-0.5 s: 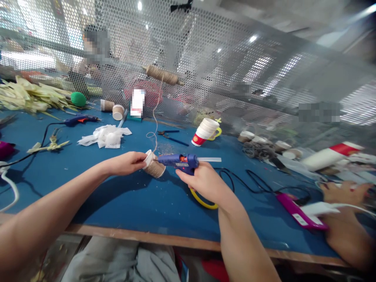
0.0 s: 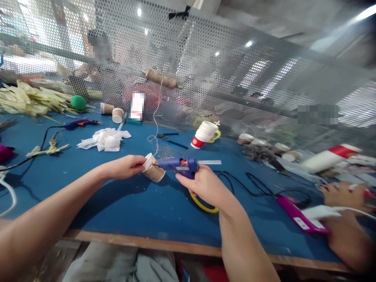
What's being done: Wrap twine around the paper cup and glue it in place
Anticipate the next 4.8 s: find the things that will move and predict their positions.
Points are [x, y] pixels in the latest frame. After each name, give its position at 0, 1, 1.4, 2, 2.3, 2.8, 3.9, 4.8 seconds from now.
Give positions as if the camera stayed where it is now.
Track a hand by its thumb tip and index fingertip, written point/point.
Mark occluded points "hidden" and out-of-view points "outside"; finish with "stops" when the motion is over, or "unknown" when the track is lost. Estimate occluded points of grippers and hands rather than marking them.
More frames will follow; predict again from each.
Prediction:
blue hot glue gun: [182, 165] [180, 166] [184, 161] [184, 162] [183, 162] [178, 168] [184, 158] [184, 151]
right hand: [179, 173]/[186, 182] [177, 175]/[183, 183] [178, 171]/[181, 175] [178, 172]/[184, 179] [177, 173]/[185, 180] [176, 176]/[182, 184] [177, 169]/[181, 173] [176, 146]/[181, 152]

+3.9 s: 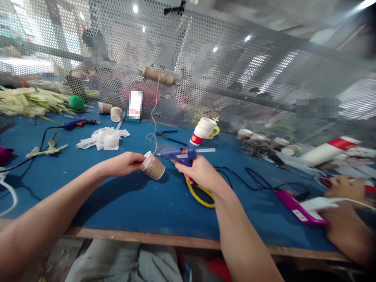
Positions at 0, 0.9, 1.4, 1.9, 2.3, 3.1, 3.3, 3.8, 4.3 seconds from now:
twine-wrapped paper cup: [153, 166] [154, 166] [154, 165] [156, 172] [156, 173] [161, 173] [162, 172] [162, 171] [156, 158]
blue hot glue gun: [182, 155] [182, 147] [183, 148] [184, 150] stops
jute twine strand: [155, 128] [155, 128] [160, 128] [166, 129] [166, 130] [161, 132] [161, 132] [159, 132] [154, 130]
left hand: [145, 167]/[148, 169] [146, 167]/[147, 170] [145, 166]/[146, 170] [148, 169]/[150, 171] [149, 169]/[153, 171] [151, 174]/[152, 177] [151, 173]/[152, 176] [151, 172]/[152, 175] [148, 158]/[148, 161]
right hand: [176, 166]/[180, 170] [175, 143]/[180, 149] [165, 141]/[165, 146] [172, 143]/[170, 148] [171, 145]/[171, 150] [167, 149]/[166, 154] [166, 149]/[165, 155] [165, 151]/[164, 156] [163, 150]/[159, 153]

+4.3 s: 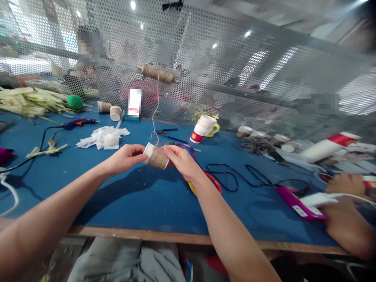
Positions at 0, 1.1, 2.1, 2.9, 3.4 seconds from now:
twine-wrapped paper cup: [156, 157] [154, 158] [155, 166] [157, 171] [158, 176]
left hand: [148, 156]/[149, 159] [148, 161]/[148, 161] [152, 165]/[153, 166] [154, 167]/[152, 170] [155, 174]/[155, 176]
right hand: [164, 148]/[159, 151] [155, 158]/[156, 151] [156, 156]/[153, 154] [154, 156]/[156, 158] [155, 156]/[153, 156]

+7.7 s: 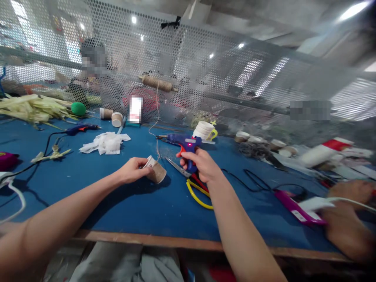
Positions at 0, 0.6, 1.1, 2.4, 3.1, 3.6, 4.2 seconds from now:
blue hot glue gun: [186, 143] [185, 159] [183, 164] [185, 166] [186, 165] [187, 163] [185, 166]
right hand: [181, 153]/[180, 155] [177, 168]/[180, 173] [175, 171]/[172, 170] [178, 174]/[176, 175] [179, 172]/[175, 173] [180, 170]/[180, 174] [178, 173]/[174, 173]

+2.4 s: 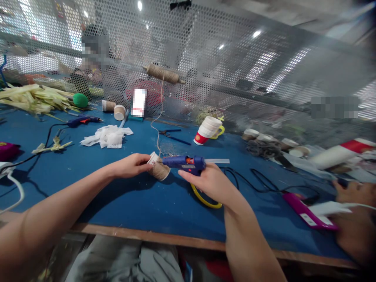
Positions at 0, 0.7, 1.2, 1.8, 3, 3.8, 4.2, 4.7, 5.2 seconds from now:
twine-wrapped paper cup: [159, 168] [159, 168] [159, 168] [159, 168] [159, 168] [159, 168] [159, 169] [159, 163] [158, 159]
blue hot glue gun: [189, 163] [191, 162] [192, 160] [190, 163] [192, 159] [193, 159] [193, 161] [200, 147] [187, 148]
left hand: [155, 166]/[158, 170] [154, 167]/[153, 171] [152, 167]/[153, 170] [153, 168]/[153, 170] [153, 168]/[151, 171] [152, 168]/[151, 172] [152, 168]/[150, 173] [152, 163]/[149, 168] [151, 160]/[147, 165]
right hand: [181, 171]/[179, 172] [182, 170]/[179, 170] [184, 167]/[184, 171] [182, 170]/[178, 170] [183, 168]/[185, 173] [183, 168]/[193, 179] [183, 170]/[193, 179] [191, 155]/[198, 162] [186, 146]/[188, 152]

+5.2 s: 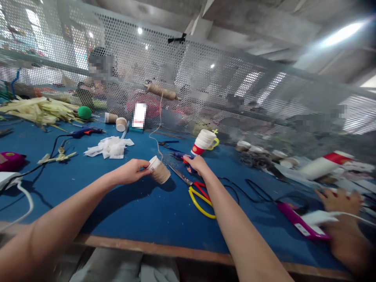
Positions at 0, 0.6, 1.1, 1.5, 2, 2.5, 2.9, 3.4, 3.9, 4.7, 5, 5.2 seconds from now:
twine-wrapped paper cup: [159, 170] [161, 174] [164, 177] [166, 177] [166, 178] [167, 178] [166, 177] [161, 177] stops
jute twine strand: [152, 137] [156, 139] [165, 141] [163, 142] stops
left hand: [153, 171]/[148, 176] [155, 174]/[150, 179] [156, 177]/[154, 181] [158, 178]/[155, 182] [158, 179]/[156, 183] [159, 179]/[157, 182] [157, 178]/[156, 182] [162, 185]/[161, 182] [159, 183]/[159, 181] [160, 184]/[162, 180] [161, 184]/[163, 180] [160, 181]/[161, 183]
right hand: [184, 157]/[186, 163] [162, 157]/[162, 159] [168, 159]/[170, 161] [167, 160]/[168, 164] [169, 160]/[169, 162] [167, 161]/[168, 165] [169, 160]/[169, 165] [164, 164]/[165, 168] stops

